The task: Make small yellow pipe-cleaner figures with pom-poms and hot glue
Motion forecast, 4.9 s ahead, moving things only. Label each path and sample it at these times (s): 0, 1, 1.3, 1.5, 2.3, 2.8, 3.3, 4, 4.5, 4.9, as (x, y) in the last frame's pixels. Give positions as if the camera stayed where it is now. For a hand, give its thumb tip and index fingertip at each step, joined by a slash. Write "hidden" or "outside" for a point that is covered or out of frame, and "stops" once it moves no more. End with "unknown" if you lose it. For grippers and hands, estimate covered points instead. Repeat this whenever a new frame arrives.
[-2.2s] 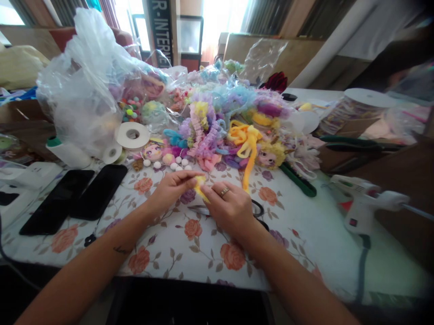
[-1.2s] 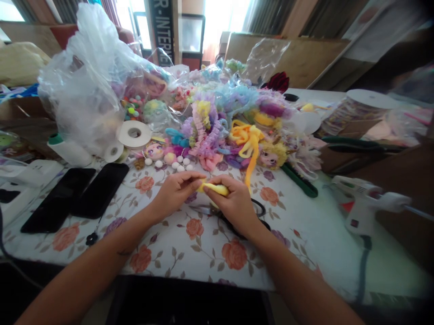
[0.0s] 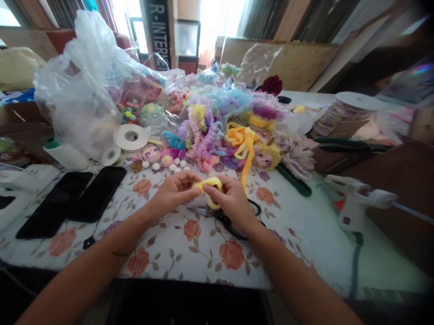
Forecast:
yellow pipe cleaner wound around a pom-pom: (208, 183) (204, 186) (198, 187) (197, 188) (193, 189) (197, 193) (195, 194) (193, 187) stops
white hot glue gun: (359, 199) (359, 199) (359, 199) (359, 199) (359, 199) (359, 199) (308, 204) (232, 213) (229, 213) (228, 214)
left hand: (203, 190)/(201, 182) (202, 188)/(201, 176) (200, 185)/(200, 174) (196, 182)/(199, 173) (191, 174)/(193, 170) (190, 172)/(190, 169) (190, 173)/(190, 170) (191, 171)/(194, 168) stops
right hand: (203, 185)/(212, 192) (207, 188)/(209, 190) (203, 195)/(199, 196) (202, 196)/(198, 197) (200, 193)/(205, 197) (360, 216)/(391, 217) unknown

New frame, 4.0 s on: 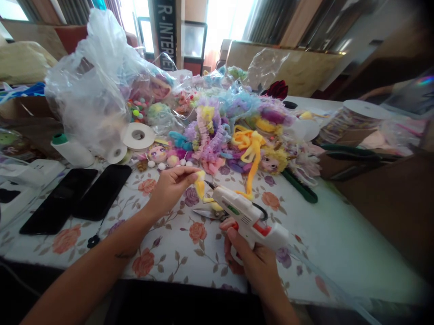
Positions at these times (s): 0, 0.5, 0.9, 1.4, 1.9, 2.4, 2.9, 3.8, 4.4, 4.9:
right hand: (228, 226)/(224, 230) (226, 224)/(223, 235) (224, 225)/(224, 243) (226, 224)/(225, 235) (226, 224)/(225, 236) (226, 224)/(225, 234) (226, 223)/(226, 234) (226, 225)/(225, 238) (226, 224)/(226, 236) (227, 222)/(226, 234)

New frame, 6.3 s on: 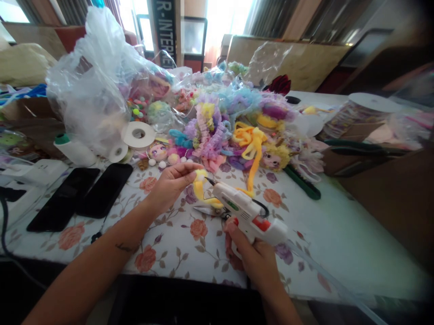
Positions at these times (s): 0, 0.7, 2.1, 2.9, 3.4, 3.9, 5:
white hot glue gun: (248, 216) (247, 216) (249, 217) (245, 218) (385, 218) (372, 201) (373, 203)
left hand: (200, 172)/(202, 167) (201, 173)/(203, 167) (201, 175)/(204, 168) (198, 172)/(200, 164) (191, 165)/(192, 158) (195, 170)/(195, 162) (197, 171)/(198, 167)
right hand: (227, 220)/(226, 233) (227, 221)/(226, 233) (228, 221)/(227, 233) (227, 223)/(223, 230) (331, 212)/(321, 215) (352, 204)/(363, 224) (205, 189)/(212, 177)

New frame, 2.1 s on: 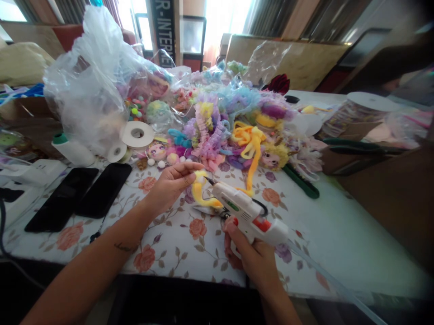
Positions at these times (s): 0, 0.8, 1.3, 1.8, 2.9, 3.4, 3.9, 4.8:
yellow pipe cleaner wound around a pom-pom: (197, 190) (195, 188) (193, 192) (192, 190) (203, 183) (204, 185) stops
white hot glue gun: (248, 216) (244, 217) (382, 216) (370, 200) stops
left hand: (200, 174)/(203, 167) (196, 172)/(199, 163) (190, 164)/(191, 157) (194, 169)/(194, 162) (196, 170)/(197, 166) (202, 176)/(203, 171) (204, 180)/(206, 176) (207, 188)/(207, 176)
right hand: (227, 220)/(226, 232) (226, 222)/(222, 229) (329, 211)/(319, 214) (351, 203)/(361, 223) (204, 189)/(211, 176) (211, 188)/(206, 186) (210, 188)/(209, 189) (213, 191)/(210, 191)

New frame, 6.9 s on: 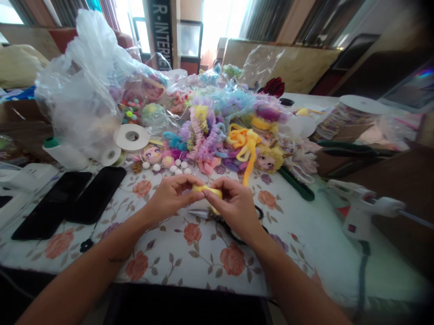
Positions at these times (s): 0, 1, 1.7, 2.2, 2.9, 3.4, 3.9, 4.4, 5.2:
yellow pipe cleaner wound around a pom-pom: (207, 190) (209, 190) (207, 189) (204, 192) (203, 192) (203, 192) (203, 193) (200, 196) (200, 195)
left hand: (205, 195)/(203, 186) (202, 193)/(204, 183) (204, 194)/(202, 183) (203, 192)/(202, 185) (201, 197)/(207, 186) (201, 192)/(207, 188) (202, 191)/(203, 188) (200, 193)/(200, 188) (200, 185)/(199, 187)

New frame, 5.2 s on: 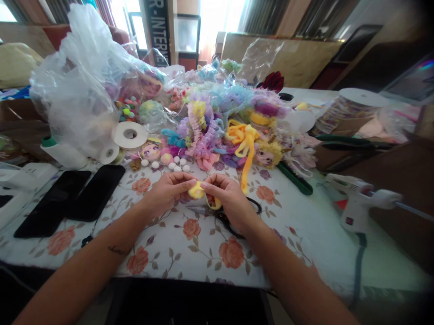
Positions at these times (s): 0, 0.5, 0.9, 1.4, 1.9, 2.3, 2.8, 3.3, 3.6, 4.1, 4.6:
yellow pipe cleaner wound around a pom-pom: (198, 190) (199, 188) (199, 189) (198, 186) (204, 183) (189, 174) (188, 174) (197, 175) stops
black-handled scissors: (230, 218) (230, 218) (230, 218) (230, 218) (230, 218) (232, 216) (237, 200) (233, 212) stops
left hand: (198, 180)/(198, 183) (198, 182)/(199, 183) (197, 181)/(200, 174) (193, 177)/(198, 174) (188, 171)/(195, 167) (174, 157)/(173, 153) (180, 164)/(183, 158) (187, 171)/(194, 166) (188, 174)/(196, 167) stops
right hand: (200, 182)/(208, 189) (201, 180)/(210, 189) (203, 181)/(205, 187) (201, 181)/(204, 187) (225, 170)/(226, 173) (238, 224)/(234, 209) (240, 213)/(233, 214) (238, 206)/(231, 229) (235, 206)/(234, 230) (236, 208)/(236, 229) (236, 210)/(240, 233)

